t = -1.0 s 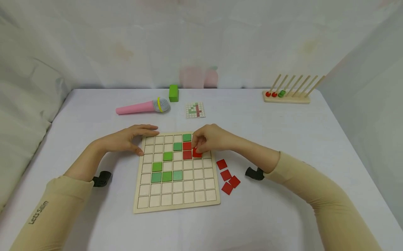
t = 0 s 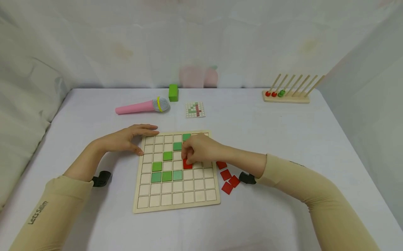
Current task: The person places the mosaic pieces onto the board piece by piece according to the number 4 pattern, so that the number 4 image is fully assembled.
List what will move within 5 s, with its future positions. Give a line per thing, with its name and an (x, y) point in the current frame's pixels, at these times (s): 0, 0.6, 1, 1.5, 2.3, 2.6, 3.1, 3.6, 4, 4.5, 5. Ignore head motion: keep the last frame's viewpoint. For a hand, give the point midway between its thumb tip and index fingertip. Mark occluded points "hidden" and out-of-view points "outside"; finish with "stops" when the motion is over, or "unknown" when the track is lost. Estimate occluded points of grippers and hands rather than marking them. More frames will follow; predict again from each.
red square mosaic tile: (222, 165) (222, 165) (222, 165) (222, 165) (222, 165) (222, 165) (221, 164) (221, 163) (223, 160) (212, 161) (196, 164)
right hand: (181, 161) (180, 163) (183, 159) (196, 150) (216, 162) (217, 164) (217, 165) (217, 164) (218, 161) (205, 162) (189, 162)

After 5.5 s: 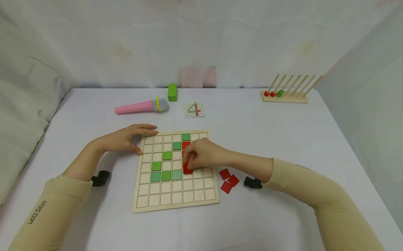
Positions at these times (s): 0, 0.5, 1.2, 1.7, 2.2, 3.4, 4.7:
red square mosaic tile: (225, 174) (225, 174) (225, 174) (225, 174) (225, 174) (225, 174) (214, 160)
right hand: (182, 167) (181, 172) (182, 172) (196, 161) (217, 166) (219, 176) (208, 160)

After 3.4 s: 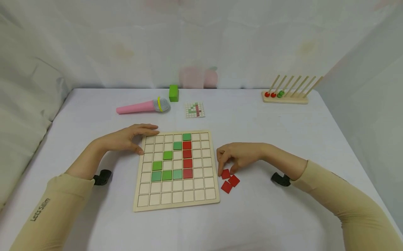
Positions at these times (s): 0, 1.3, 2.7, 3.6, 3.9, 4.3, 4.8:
red square mosaic tile: (225, 174) (214, 160) (188, 181) (189, 184) stops
right hand: (220, 176) (208, 160) (182, 178) (184, 182) (183, 182) (183, 181) (202, 170)

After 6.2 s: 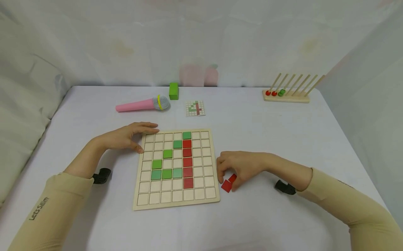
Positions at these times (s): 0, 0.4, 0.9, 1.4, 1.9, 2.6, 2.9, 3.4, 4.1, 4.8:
red square mosaic tile: (227, 186) (227, 185) (227, 184) (217, 177) (201, 175) (188, 188) (189, 192) stops
right hand: (223, 188) (223, 186) (222, 183) (213, 178) (194, 176) (183, 186) (183, 190) (183, 194) (183, 189) (209, 171)

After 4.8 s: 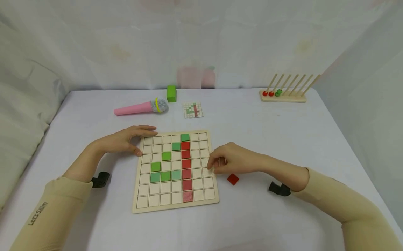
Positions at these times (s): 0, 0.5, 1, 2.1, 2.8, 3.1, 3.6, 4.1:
red square mosaic tile: (233, 179) (233, 179) (233, 179) (231, 177) (210, 170) (200, 169) (197, 172) (197, 173)
right hand: (208, 172) (225, 175) (227, 182) (228, 179) (204, 172) (193, 168) (191, 171) (191, 172)

